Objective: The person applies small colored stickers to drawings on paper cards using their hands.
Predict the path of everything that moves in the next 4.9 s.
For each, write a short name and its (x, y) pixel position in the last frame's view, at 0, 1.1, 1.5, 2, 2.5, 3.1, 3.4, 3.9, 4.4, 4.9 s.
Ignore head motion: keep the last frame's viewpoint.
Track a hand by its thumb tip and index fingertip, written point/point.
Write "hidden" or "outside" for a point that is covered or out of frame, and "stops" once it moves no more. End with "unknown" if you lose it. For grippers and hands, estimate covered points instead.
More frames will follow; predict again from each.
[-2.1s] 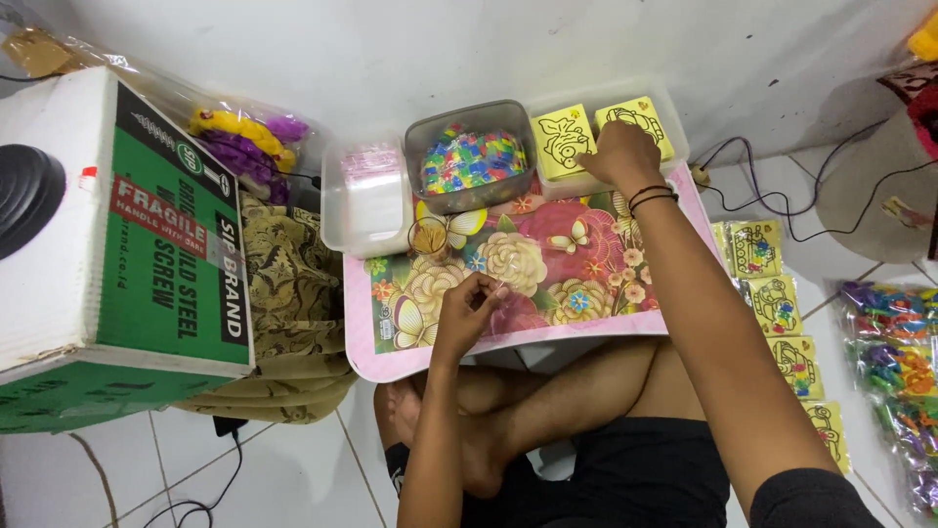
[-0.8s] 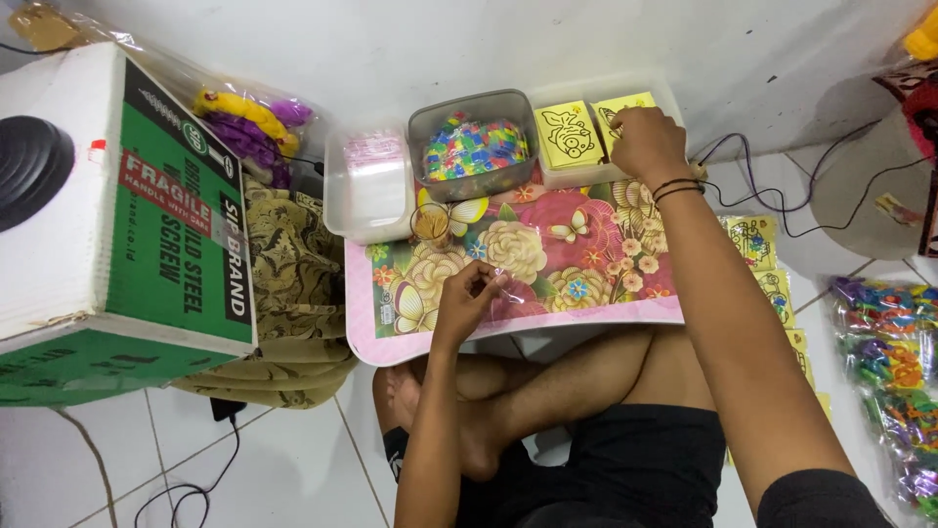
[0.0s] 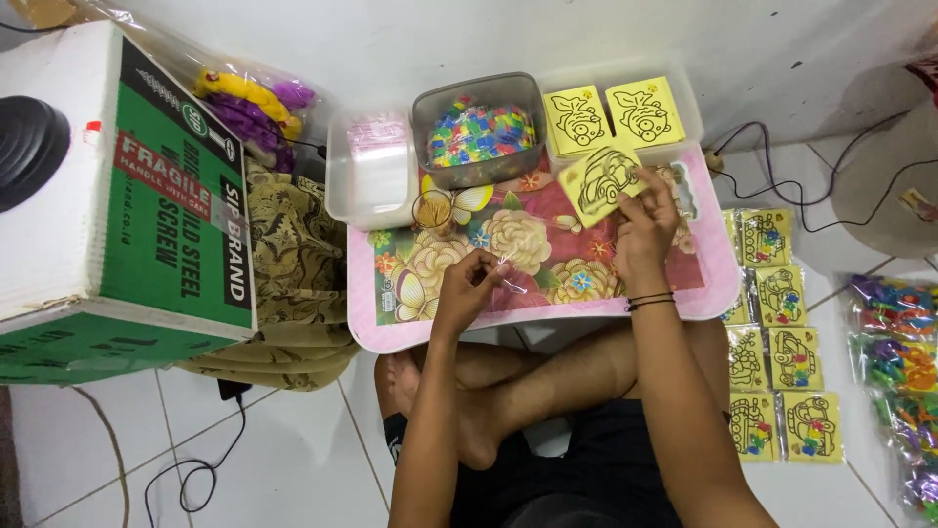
yellow card with car drawing: (602, 182) (565, 210) (572, 196) (566, 204) (575, 196) (566, 219) (557, 237) (537, 255) (542, 239) (547, 227)
clear plastic sleeve: (509, 274) (513, 266) (521, 254) (520, 249) (521, 250) (519, 255) (520, 265) (514, 272) (501, 266) (498, 251)
left hand: (507, 269)/(501, 272) (506, 267)/(505, 269) (512, 268)/(509, 272) (508, 268)/(510, 271) (511, 270)/(503, 272) (504, 265)/(505, 272) (507, 268)/(509, 273) (501, 266)/(505, 270) (478, 251)/(495, 242) (493, 261)/(481, 223)
right hand: (623, 194)/(639, 166) (582, 215)/(602, 177) (589, 208)/(617, 174) (584, 211)/(608, 179) (592, 206)/(623, 183) (594, 209)/(606, 195) (578, 214)/(582, 203) (559, 231)/(557, 218) (562, 224)/(572, 211) (572, 214)/(586, 206)

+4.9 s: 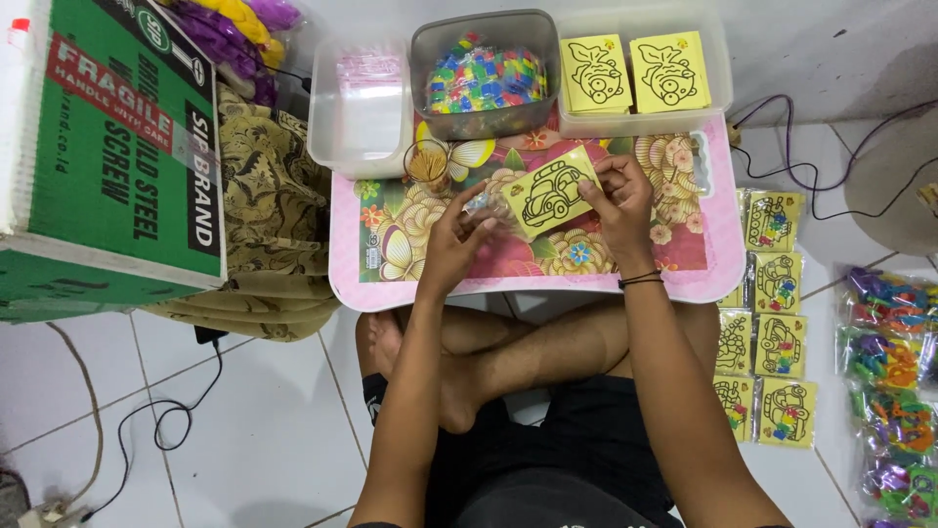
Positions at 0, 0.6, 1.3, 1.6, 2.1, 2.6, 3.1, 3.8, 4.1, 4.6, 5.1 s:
yellow card with car drawing: (553, 192) (546, 194) (542, 194) (542, 193) (548, 193) (527, 203) (503, 213) stops
clear plastic sleeve: (498, 214) (492, 212) (488, 213) (488, 212) (504, 211) (512, 208) stops
left hand: (491, 225)/(482, 181) (488, 224)/(471, 176) (487, 224)/(460, 174) (482, 223)/(459, 172) (484, 223)/(457, 172) (486, 223)/(458, 173) (485, 220)/(453, 169) (488, 218)/(467, 174) (487, 221)/(481, 192) stops
right hand: (582, 180)/(598, 172) (575, 179)/(585, 172) (573, 182)/(584, 173) (577, 183)/(585, 168) (580, 183)/(587, 170) (577, 190)/(571, 174) (548, 214)/(549, 198) (546, 219)/(545, 209) (550, 215)/(549, 203) (559, 213)/(562, 214) (593, 182)/(587, 203)

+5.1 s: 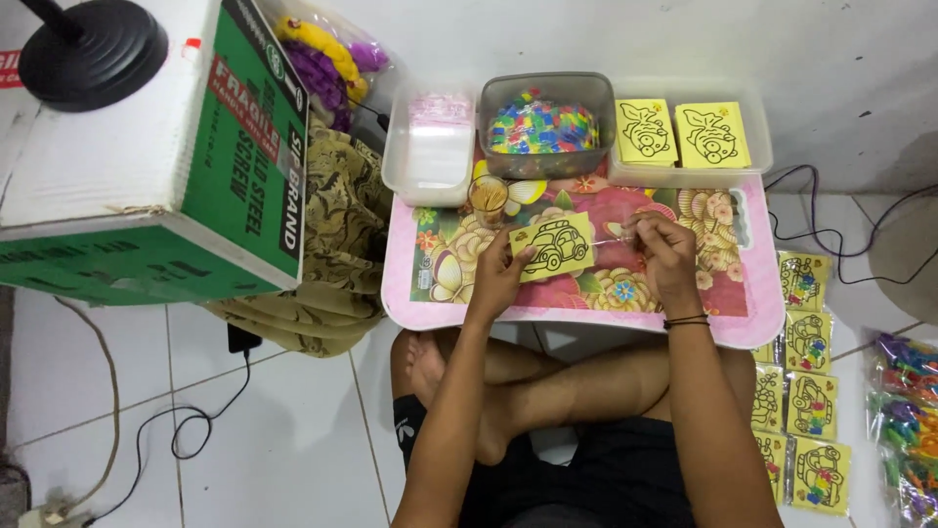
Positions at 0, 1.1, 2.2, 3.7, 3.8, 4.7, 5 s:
yellow card with car drawing: (553, 246) (553, 247) (550, 245) (545, 255) (548, 255) (562, 272) (560, 268)
clear plastic sleeve: (569, 243) (564, 245) (565, 242) (562, 253) (565, 254) (577, 273) (575, 269)
small multicolored packet: hidden hidden (548, 106) (569, 257) (569, 256) (563, 262) (558, 258)
left hand: (530, 250)/(528, 225) (536, 246)/(536, 236) (532, 245)/(532, 233) (524, 251)/(523, 228) (526, 254)/(527, 230) (558, 266)/(552, 252) (554, 262)/(548, 245)
right hand: (640, 224)/(633, 243) (542, 106)/(512, 95) (556, 112)/(551, 102) (593, 252)/(603, 240) (591, 254)/(604, 235) (574, 258)/(580, 250) (578, 263)/(581, 258)

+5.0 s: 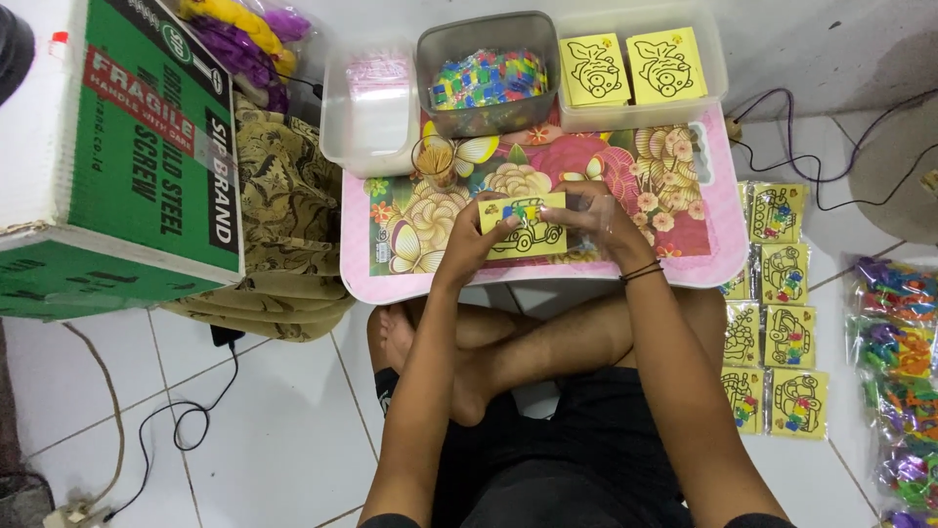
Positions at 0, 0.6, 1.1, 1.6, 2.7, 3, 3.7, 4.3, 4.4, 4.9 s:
yellow card with car drawing: (523, 226) (525, 214) (520, 210) (512, 211) (516, 212) (515, 209) (514, 207) stops
clear plastic sleeve: (538, 226) (541, 212) (534, 208) (519, 211) (528, 211) (529, 205) (528, 204) stops
small multicolored packet: (520, 216) (512, 201) (504, 198) (489, 194) stops
wooden toothpick: hidden hidden hidden hidden (459, 140) (532, 134) (552, 191) hidden hidden hidden
left hand: (516, 220)/(510, 203) (502, 210)/(509, 210) (494, 206)/(503, 195) (489, 205)/(496, 190) (493, 209)/(502, 195) (489, 207)/(499, 192) (485, 202)/(497, 196) stops
right hand: (539, 219)/(544, 213) (529, 201)/(540, 196) (549, 176)/(554, 166) (485, 144)/(470, 127) (478, 148)/(472, 137) (547, 130)/(548, 123) (560, 198)/(556, 190) (551, 207)/(554, 193) (549, 209)/(556, 198) (525, 218)/(530, 209)

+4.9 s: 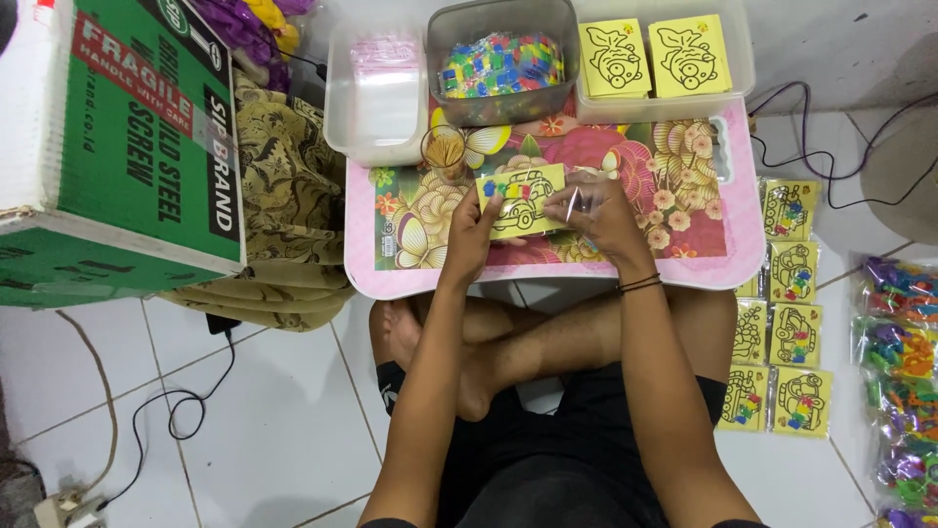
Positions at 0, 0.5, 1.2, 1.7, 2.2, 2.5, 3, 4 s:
yellow card with car drawing: (522, 201) (520, 197) (559, 196) (559, 241) (550, 240) (551, 239) (557, 232) (551, 231)
clear plastic sleeve: (536, 198) (534, 194) (568, 188) (556, 228) stops
small multicolored packet: (507, 189) (504, 189) (544, 211) (555, 259) (544, 258) (544, 257) (552, 250) (543, 247)
left hand: (498, 193)/(506, 189) (496, 192)/(502, 188) (512, 200)/(527, 206) (515, 212)/(510, 210) (519, 218)/(520, 177) (516, 215)/(511, 168) (526, 220)/(518, 175) (523, 215)/(520, 174)
right hand: (541, 215)/(546, 205) (595, 177)/(555, 179) (610, 169)/(658, 140) (577, 187)/(611, 146) (575, 189)/(575, 177) (579, 188)/(577, 172) (590, 182)/(589, 165) (587, 186)/(580, 174)

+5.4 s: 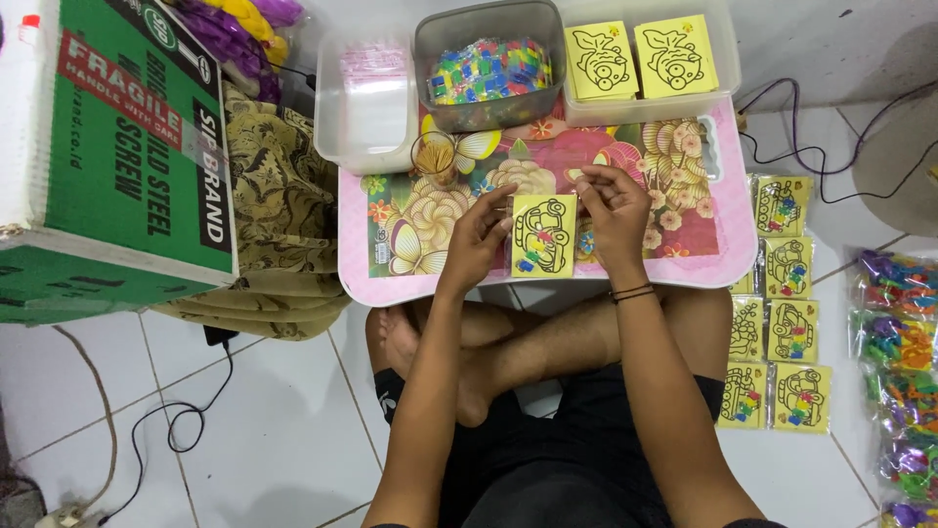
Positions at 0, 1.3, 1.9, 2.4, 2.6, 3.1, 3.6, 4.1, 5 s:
yellow card with car drawing: (544, 236) (539, 214) (560, 210) (684, 202) (755, 219) (779, 291) (736, 267) (730, 255) hidden
clear plastic sleeve: (544, 230) (539, 213) (560, 210) (684, 202) (755, 219) (779, 291) (736, 267) (730, 255) hidden
small multicolored packet: (536, 251) (532, 232) (557, 226) (671, 223) (739, 237) (773, 305) hidden hidden hidden
left hand: (512, 222)/(517, 185) (505, 215)/(481, 187) (504, 210)/(496, 185) (499, 207)/(488, 180) (502, 210)/(489, 182) (501, 211)/(489, 184) (499, 210)/(487, 182) (499, 210)/(490, 185) (505, 209)/(499, 185)
right hand: (578, 185)/(582, 168) (558, 201)/(572, 212) (580, 191)/(587, 205) (722, 188)/(716, 197) (800, 209)/(798, 215) (819, 297)/(836, 280) (753, 270)/(759, 256) (705, 272)/(712, 253) (704, 263)/(715, 245)

